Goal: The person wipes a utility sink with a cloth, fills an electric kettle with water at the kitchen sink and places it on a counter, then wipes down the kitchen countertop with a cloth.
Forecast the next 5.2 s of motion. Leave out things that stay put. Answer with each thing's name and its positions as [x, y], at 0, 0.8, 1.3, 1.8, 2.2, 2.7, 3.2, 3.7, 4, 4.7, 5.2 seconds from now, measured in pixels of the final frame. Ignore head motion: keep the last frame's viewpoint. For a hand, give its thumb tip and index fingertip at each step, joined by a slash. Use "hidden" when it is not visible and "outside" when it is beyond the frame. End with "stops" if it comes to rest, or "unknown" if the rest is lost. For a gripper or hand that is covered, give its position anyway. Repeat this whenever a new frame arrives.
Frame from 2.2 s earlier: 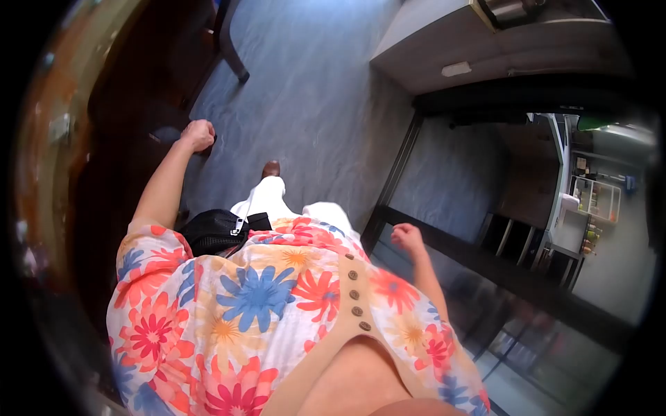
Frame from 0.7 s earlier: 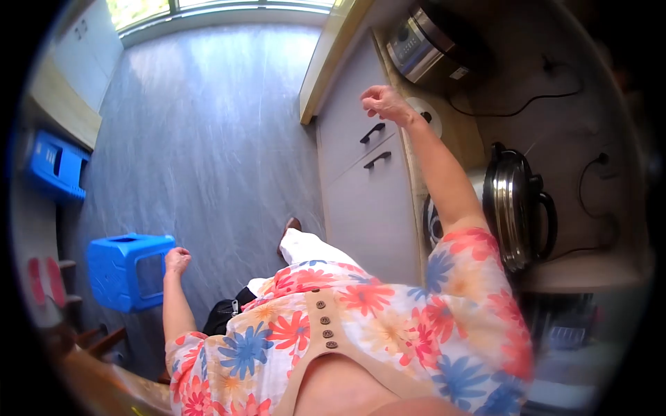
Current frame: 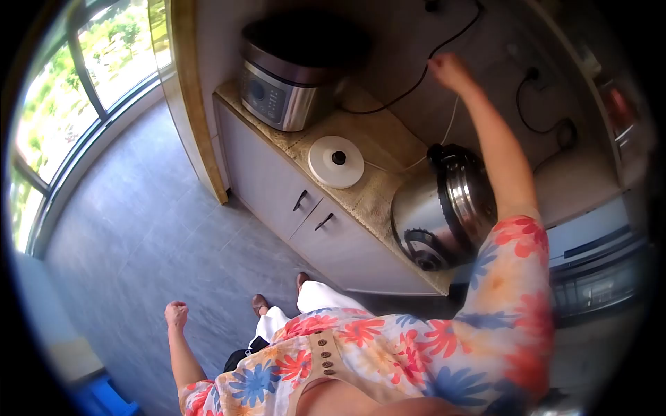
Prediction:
left hand: [184, 310]/[184, 308] [215, 294]/[216, 294] [214, 303]/[214, 303] [217, 303]/[217, 302] [216, 291]/[216, 290] [240, 295]/[241, 293] [328, 333]/[328, 338] [395, 310]/[392, 315] [430, 286]/[427, 288] [480, 160]/[477, 159] [470, 128]/[466, 128]
right hand: [426, 62]/[432, 66] [502, 38]/[507, 46] [500, 38]/[507, 44] [500, 37]/[506, 42] [494, 59]/[501, 65] [535, 207]/[537, 201] [535, 240]/[533, 238] [513, 255]/[512, 257] [516, 242]/[514, 244] [511, 203]/[512, 206] [501, 132]/[502, 133]

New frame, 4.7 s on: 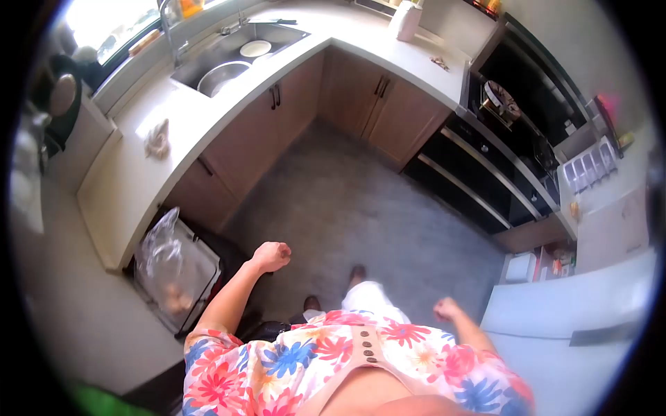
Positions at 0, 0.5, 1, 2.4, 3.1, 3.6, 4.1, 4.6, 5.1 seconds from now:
pink electric kettle: [406, 21] [406, 21] [406, 21] [397, 19] [362, 19] [290, 11] [234, 34] [218, 39] [216, 39]
left hand: [286, 261]/[287, 255] [300, 164]/[298, 163] [297, 97]/[296, 98] [324, 74]/[321, 75] [303, 83]/[300, 86] [220, 54]/[215, 51] [184, 41]/[181, 37] [193, 41]/[189, 36] [193, 58]/[200, 62]
right hand: [433, 308]/[434, 312] [433, 125]/[434, 129] [406, 12]/[407, 18] [414, 12]/[414, 15] [394, 11]/[390, 8] outside [253, 6]/[249, 7] [235, 13]/[233, 14] [233, 15]/[230, 16]

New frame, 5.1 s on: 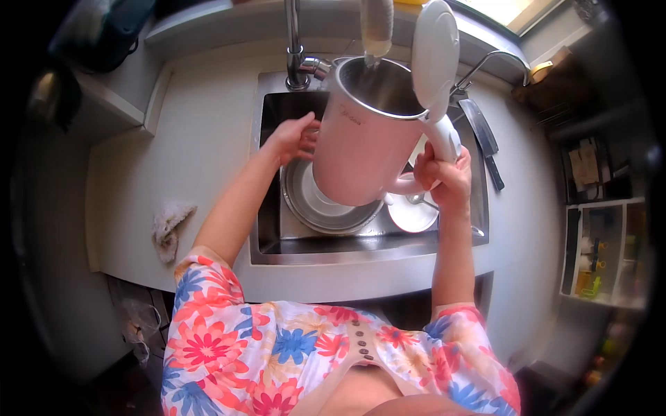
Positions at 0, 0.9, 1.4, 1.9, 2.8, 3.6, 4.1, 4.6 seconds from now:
pink electric kettle: [369, 133] [353, 127] [353, 126] stops
right hand: [431, 166]/[426, 154] [408, 155]/[414, 146] stops

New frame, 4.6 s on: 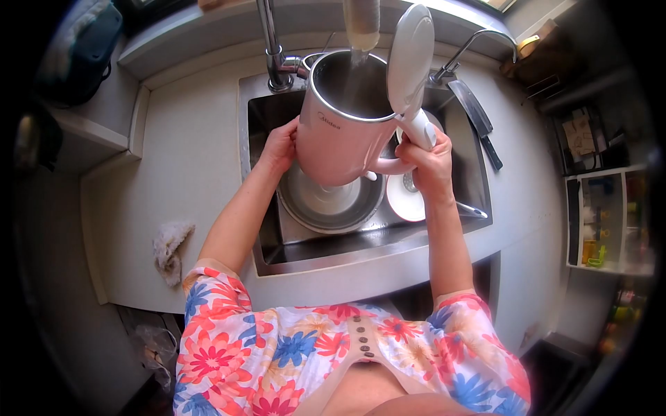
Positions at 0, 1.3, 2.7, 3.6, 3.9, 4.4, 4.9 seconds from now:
pink electric kettle: [347, 120] [348, 123] [354, 132] stops
chrome faucet lever: [297, 66] [297, 66] hidden [312, 67] [311, 66] [310, 63] [305, 58]
left hand: [300, 114]/[307, 122] [305, 117]/[311, 120] [339, 64]/[340, 48] [346, 56]/[348, 38] [349, 57]/[350, 37] [346, 54]/[346, 34] [336, 50]/[335, 28]

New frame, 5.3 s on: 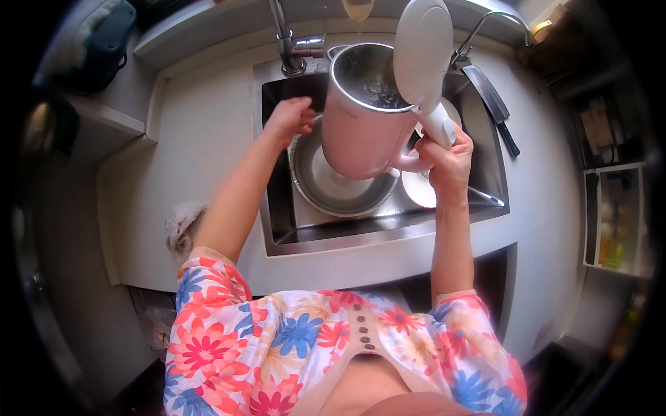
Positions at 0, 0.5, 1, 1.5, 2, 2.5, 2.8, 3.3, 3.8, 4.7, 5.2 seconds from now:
pink electric kettle: [369, 111] [368, 131] [404, 207] [353, 333] [282, 375] [211, 391] [167, 394] [111, 365] [75, 322] [51, 253] [53, 244]
left hand: [310, 98]/[316, 102] [318, 151]/[328, 160] [323, 260]/[339, 256] [289, 339]/[300, 337] [249, 378]/[256, 378] [200, 387]/[205, 384] [159, 397]/[157, 391] [115, 376]/[114, 373] [66, 343]/[61, 335] [53, 250]/[54, 246] [67, 232]/[68, 229]
right hand: [423, 143]/[424, 127] [441, 182]/[441, 167] [484, 299]/[487, 287] [376, 411]/[378, 411] outside outside [169, 414]/[166, 411] [110, 377]/[107, 374] [76, 339]/[73, 335] [47, 274]/[46, 273] [47, 263]/[47, 263]

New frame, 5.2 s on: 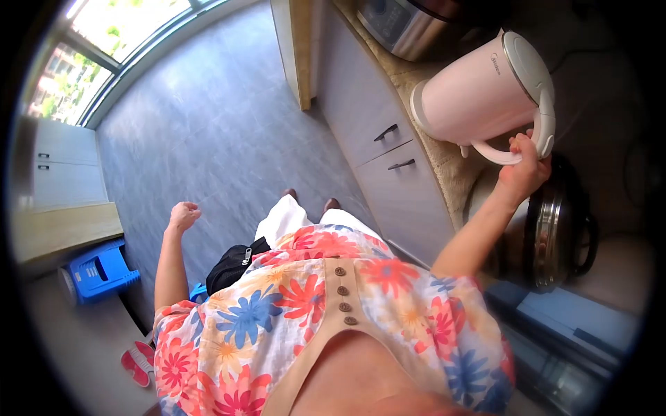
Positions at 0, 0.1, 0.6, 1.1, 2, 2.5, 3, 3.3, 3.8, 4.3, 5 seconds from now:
pink electric kettle: [481, 96] [480, 94] [476, 90] [475, 97] [468, 105] [468, 105] [468, 105] [468, 105] hidden hidden hidden
left hand: [198, 212]/[195, 207] [191, 199]/[188, 195] [194, 159]/[193, 156] [210, 146]/[209, 143] [226, 172]/[224, 171] [242, 196]/[239, 194] [255, 225]/[254, 220] [305, 239]/[302, 233] [462, 319]/[462, 313] [522, 283]/[520, 280] [556, 221]/[553, 216]
right hand: [523, 138]/[530, 133] [519, 131]/[526, 128] [515, 125]/[521, 122] [512, 136]/[520, 131] [441, 173]/[458, 154] [435, 193]/[443, 177] [394, 278]/[396, 268] [429, 304]/[430, 297] [490, 328]/[490, 322] [513, 309]/[512, 305] [549, 274]/[547, 272]

